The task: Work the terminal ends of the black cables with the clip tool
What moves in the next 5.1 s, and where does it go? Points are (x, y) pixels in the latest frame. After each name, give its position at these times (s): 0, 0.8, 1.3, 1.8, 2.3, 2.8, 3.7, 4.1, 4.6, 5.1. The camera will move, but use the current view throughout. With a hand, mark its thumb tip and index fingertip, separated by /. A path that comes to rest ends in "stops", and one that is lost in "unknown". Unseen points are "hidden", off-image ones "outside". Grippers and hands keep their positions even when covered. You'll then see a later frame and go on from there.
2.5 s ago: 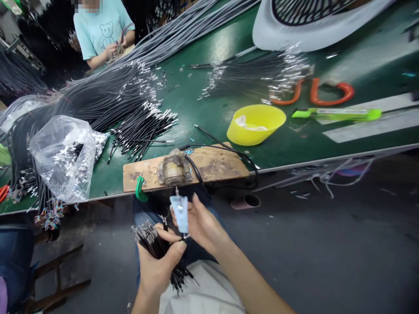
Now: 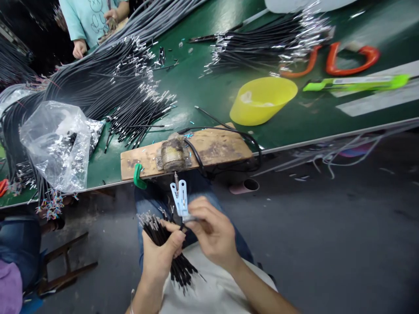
bundle of short black cables: (168, 248) (163, 235) (164, 247) (171, 252) (169, 250) (171, 247) (165, 242) (157, 237) (166, 234) (168, 241)
small white wad: (187, 219) (167, 192) (199, 204) (188, 213) (177, 222) (180, 223) (185, 227) (172, 188) (168, 187) (197, 196)
left hand: (183, 228)/(180, 235) (176, 217)/(165, 223) (173, 225)/(173, 218) (185, 232)/(179, 251) (175, 226)/(175, 237) (188, 234)/(175, 234) (182, 234)/(181, 239) (175, 228)/(171, 228) (177, 218)/(179, 224) unknown
right hand: (187, 220)/(183, 226) (182, 175)/(167, 196) (194, 204)/(195, 212) (180, 217)/(187, 235) (179, 220)/(175, 231) (179, 214)/(193, 235) (190, 229)/(185, 237) (178, 180)/(176, 196) (182, 177)/(166, 192) (196, 196)/(193, 200)

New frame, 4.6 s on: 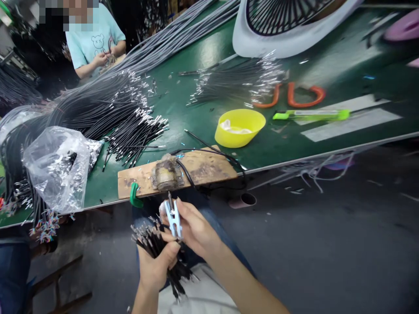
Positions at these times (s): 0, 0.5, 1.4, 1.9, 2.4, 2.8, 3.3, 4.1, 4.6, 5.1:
bundle of short black cables: (164, 256) (165, 265) (169, 280) (169, 279) (156, 267) (161, 260) (163, 269) (168, 277) (168, 272) (165, 271)
small white wad: (163, 208) (192, 216) (183, 235) (184, 243) (176, 204) (161, 212) (166, 224) (174, 241) (178, 243) (186, 229)
right hand: (176, 199)/(162, 213) (191, 217)/(188, 220) (184, 236)/(175, 241) (185, 244)/(182, 252) (171, 204)/(180, 220) (176, 199)/(162, 212) (177, 231)/(179, 236) (178, 236)/(181, 254) (176, 240)/(184, 255) (176, 240)/(180, 235)

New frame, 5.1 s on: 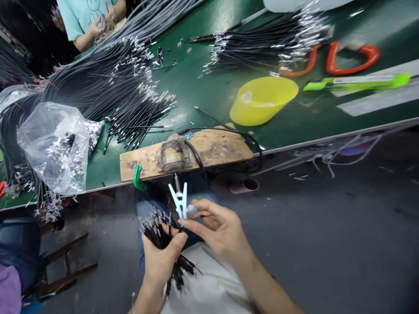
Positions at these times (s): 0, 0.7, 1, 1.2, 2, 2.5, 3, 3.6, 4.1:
bundle of short black cables: (168, 249) (171, 252) (166, 246) (163, 247) (162, 240) (171, 252) (172, 257) (173, 257) (164, 247)
small white wad: (191, 210) (184, 224) (186, 228) (187, 221) (191, 195) (177, 222) (181, 223) hidden hidden
left hand: (183, 231)/(177, 239) (177, 228)/(179, 240) (189, 239)/(178, 238) (185, 241)/(174, 239) (177, 228)/(175, 228) (188, 234)/(183, 234) (176, 230)/(180, 241) (178, 231)/(179, 240) (184, 236)/(178, 235)
right hand: (180, 221)/(184, 216) (185, 227)/(185, 230) (188, 229)/(186, 234) (183, 199)/(182, 210) (194, 194)/(186, 205) (180, 222)/(180, 232) (185, 216)/(181, 230) (185, 222)/(188, 232) (182, 191)/(184, 206)

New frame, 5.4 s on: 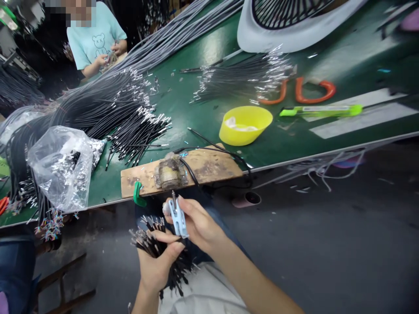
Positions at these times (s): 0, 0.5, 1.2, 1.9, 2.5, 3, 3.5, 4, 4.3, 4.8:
bundle of short black cables: (162, 255) (164, 264) (164, 261) (162, 265) (167, 276) (170, 275) (176, 282) (177, 280) (172, 277) (167, 265)
small white wad: (166, 208) hidden hidden hidden (201, 241) (180, 240) (189, 243) (188, 239) (191, 230) (179, 221)
left hand: (174, 237)/(168, 241) (180, 247)/(175, 243) (164, 236)/(167, 236) (161, 242)/(172, 250) (175, 250)/(176, 258) (181, 253)/(177, 253) (184, 253)/(192, 268) (180, 247)/(185, 256) (178, 247)/(184, 256) (187, 252)/(182, 254)
right hand: (176, 195)/(164, 211) (186, 235)/(169, 230) (179, 249)/(171, 257) (223, 140)/(233, 133) (196, 236)/(200, 243) (182, 239)/(186, 249) (186, 235)/(184, 243) (190, 241)/(187, 249) (190, 239)/(189, 241) (184, 229)/(181, 235)

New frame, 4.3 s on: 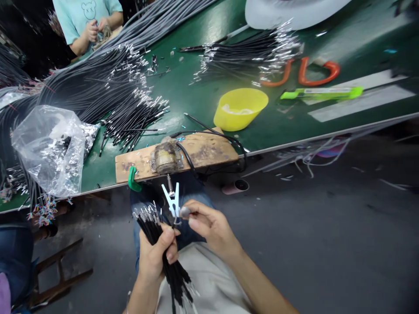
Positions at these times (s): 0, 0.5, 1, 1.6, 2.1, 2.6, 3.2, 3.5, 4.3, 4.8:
bundle of short black cables: (165, 255) (160, 245) (158, 239) (159, 252) (163, 256) (162, 252) (149, 243) (153, 237) (161, 252) (166, 257)
small white wad: (185, 212) (173, 203) (161, 194) (186, 209) (184, 216) (181, 223) (162, 192) (162, 196) (178, 224) (177, 222)
left hand: (171, 228)/(176, 236) (180, 232)/(174, 234) (176, 222)/(172, 224) (175, 233)/(176, 234) (179, 240)/(181, 248) (178, 235)/(176, 232) (165, 228)/(164, 230) (170, 220)/(170, 223) (177, 233)/(175, 239) (174, 234)/(175, 243)
right hand: (184, 220)/(182, 222) (177, 211)/(174, 216) (175, 180)/(160, 198) (182, 212)/(184, 217) (175, 218)/(178, 228) (184, 226)/(179, 232) (170, 181)/(162, 197) (177, 180)/(162, 193) (177, 219)/(181, 235) (178, 224)/(177, 228)

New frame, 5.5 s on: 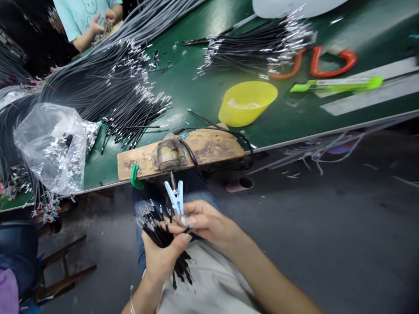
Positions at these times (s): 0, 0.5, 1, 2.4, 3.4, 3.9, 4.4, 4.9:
bundle of short black cables: (166, 242) (154, 241) (164, 253) (155, 231) (154, 240) (164, 252) (168, 255) (159, 237)
small white wad: (185, 221) (185, 198) (188, 209) (163, 192) (166, 208) (168, 215) (177, 219) (179, 221)
left hand: (188, 231)/(185, 236) (170, 227)/(170, 232) (173, 230)/(174, 241) (176, 221)/(175, 223) (161, 222)/(175, 228) (168, 224)/(171, 231) (173, 226)/(175, 238) (181, 231)/(181, 236)
right hand: (183, 218)/(184, 223) (184, 195)/(180, 206) (180, 224)/(183, 217) (178, 177)/(161, 195) (173, 221)/(173, 225) (170, 212)/(170, 225) (174, 218)/(174, 224) (184, 220)/(180, 227)

